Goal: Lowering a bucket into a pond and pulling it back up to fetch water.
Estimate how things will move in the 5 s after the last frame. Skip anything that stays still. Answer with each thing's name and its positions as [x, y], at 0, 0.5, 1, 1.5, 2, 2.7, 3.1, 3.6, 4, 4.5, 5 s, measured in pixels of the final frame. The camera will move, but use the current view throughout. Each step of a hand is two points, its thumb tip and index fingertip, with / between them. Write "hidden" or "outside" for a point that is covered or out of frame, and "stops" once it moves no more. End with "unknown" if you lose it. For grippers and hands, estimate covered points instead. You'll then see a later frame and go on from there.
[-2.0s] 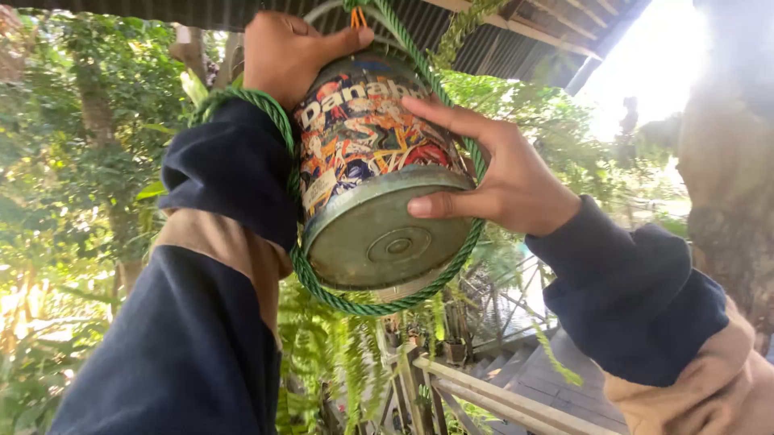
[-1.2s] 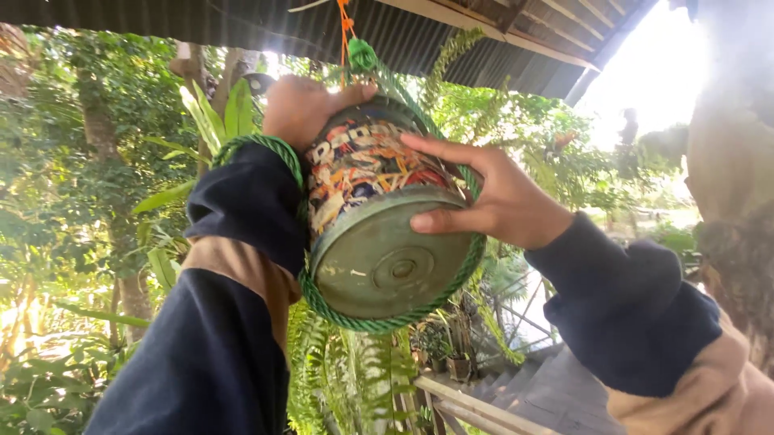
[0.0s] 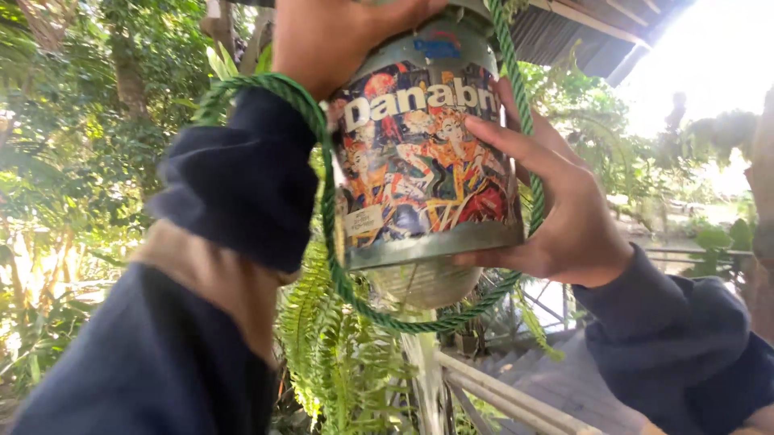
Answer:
paint bucket with green rope: [426, 145] [399, 227] outside outside hidden hidden hidden hidden outside outside outside
right hand: [460, 262]/[472, 124] [426, 416]/[454, 273] outside outside unknown

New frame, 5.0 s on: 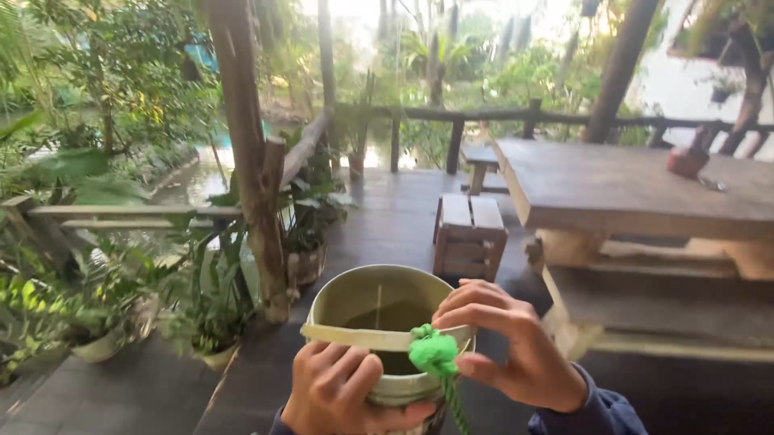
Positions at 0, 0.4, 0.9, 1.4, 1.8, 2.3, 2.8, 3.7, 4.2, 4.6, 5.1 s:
paint bucket with green rope: [385, 348] [403, 209] [392, 136] [365, 87] [345, 45] [314, 13] [265, 7] outside outside outside outside
left hand: [433, 397]/[379, 362] [423, 241]/[383, 210] [394, 144]/[374, 143] [367, 95]/[350, 91] [357, 54]/[336, 49] [332, 29]/[302, 5] [275, 4]/outside outside outside outside outside
right hand: [453, 361]/[442, 329] [429, 239]/[452, 202] [413, 159]/[426, 131] [385, 103]/[394, 76] [372, 65]/[375, 38] [342, 24]/outside [275, 12]/outside outside outside outside outside

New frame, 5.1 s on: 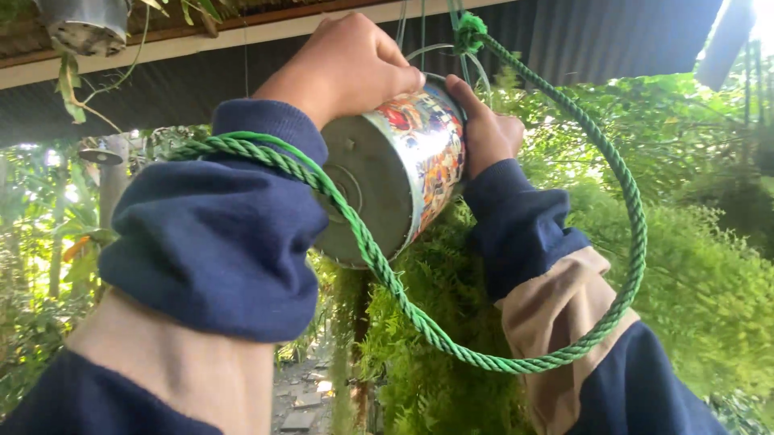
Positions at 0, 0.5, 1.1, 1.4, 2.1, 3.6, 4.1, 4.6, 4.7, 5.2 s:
paint bucket with green rope: [393, 169] [415, 160] [420, 195] [425, 215] [420, 218] [479, 161] [510, 117] [529, 117] [532, 114] [536, 118]
left hand: [415, 89]/[403, 81] [429, 89]/[415, 89] [438, 141]/[434, 108] [392, 120]/[389, 94] [357, 197]/[307, 120] [493, 259]/[391, 199] [499, 118]/[442, 94] [506, 126]/[463, 142] [509, 135]/[468, 144] [511, 160]/[462, 142]
right hand: [453, 79]/[455, 112] [463, 79]/[468, 117] [460, 87]/[471, 108] [460, 112]/[480, 121] [504, 85]/[524, 80] [524, 247]/[519, 75] [560, 116]/[578, 60] [572, 109]/[587, 118] [570, 107]/[573, 122] [576, 111]/[578, 127]

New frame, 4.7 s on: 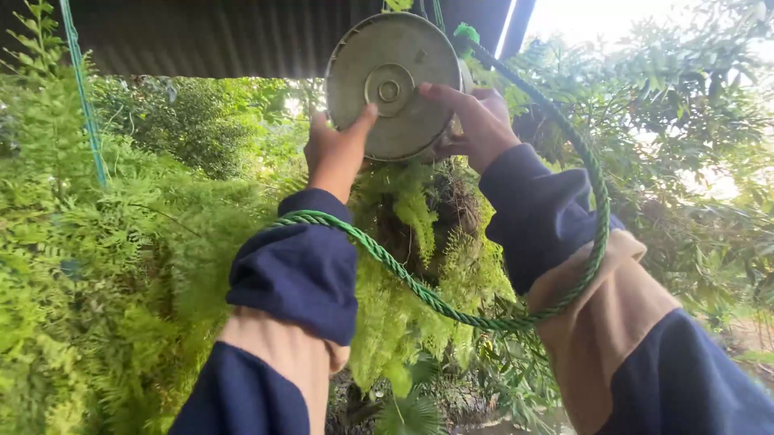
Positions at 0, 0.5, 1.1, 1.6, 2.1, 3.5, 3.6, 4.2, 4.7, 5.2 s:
paint bucket with green rope: [395, 87] [400, 91] [389, 51] [396, 70] [390, 138] outside outside hidden hidden hidden
left hand: [374, 107]/[335, 112] [379, 133]/[329, 110] [372, 101]/[315, 49] [367, 107]/[317, 66] [371, 151]/[318, 135] outside outside unknown
right hand: [428, 86]/[433, 99] [434, 90]/[438, 104] [407, 124]/[426, 29] [415, 145]/[424, 63] [403, 225]/[429, 143] outside outside unknown

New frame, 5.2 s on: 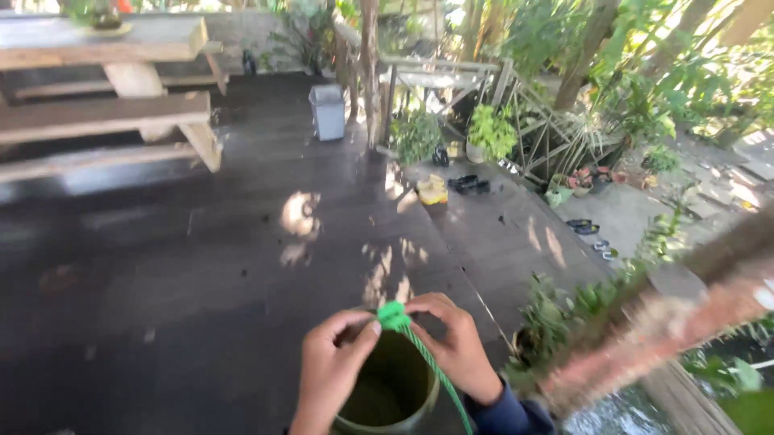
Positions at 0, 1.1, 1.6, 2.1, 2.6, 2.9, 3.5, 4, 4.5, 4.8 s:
paint bucket with green rope: [385, 381] [453, 268] [502, 293] [531, 285] [538, 301] [563, 258] [605, 190] [615, 170] [599, 152] [602, 154]
left hand: [374, 324]/[374, 319] [458, 269]/[468, 251] [512, 302]/[522, 292] [543, 279]/[550, 271] [538, 295]/[552, 284] [586, 239]/[600, 229] [612, 191]/[619, 189] [627, 172]/[622, 164] [632, 166]/[623, 156] [619, 155]/[609, 149]
right hand: [409, 324]/[404, 307] [479, 282]/[463, 285] [531, 327]/[512, 322] [560, 292]/[539, 293] [553, 309]/[542, 298] [600, 246]/[588, 240] [633, 187]/[619, 185] [627, 169]/[617, 165] [634, 160]/[622, 154] [615, 150]/[604, 146]

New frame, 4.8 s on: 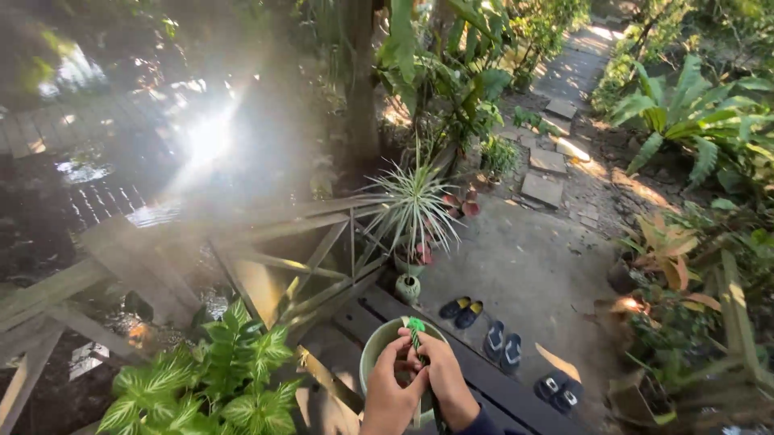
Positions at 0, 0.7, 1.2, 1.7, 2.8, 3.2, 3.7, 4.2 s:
paint bucket with green rope: [402, 366] [379, 297] [379, 315] [334, 282] [338, 216] [359, 240] [351, 213] [331, 186]
left hand: [430, 367]/[411, 336] [420, 312]/[402, 290] [404, 296]/[389, 283] [397, 288]/[380, 269] [389, 213]/[372, 195] [396, 226]/[389, 218] [398, 218]/[395, 203] [343, 136]/[338, 137]
right hand: [420, 346]/[400, 331] [406, 293]/[388, 286] [391, 286]/[379, 276] [390, 272]/[375, 270] [386, 202]/[369, 195] [401, 225]/[386, 217] [414, 207]/[400, 201] [320, 92]/[310, 117]

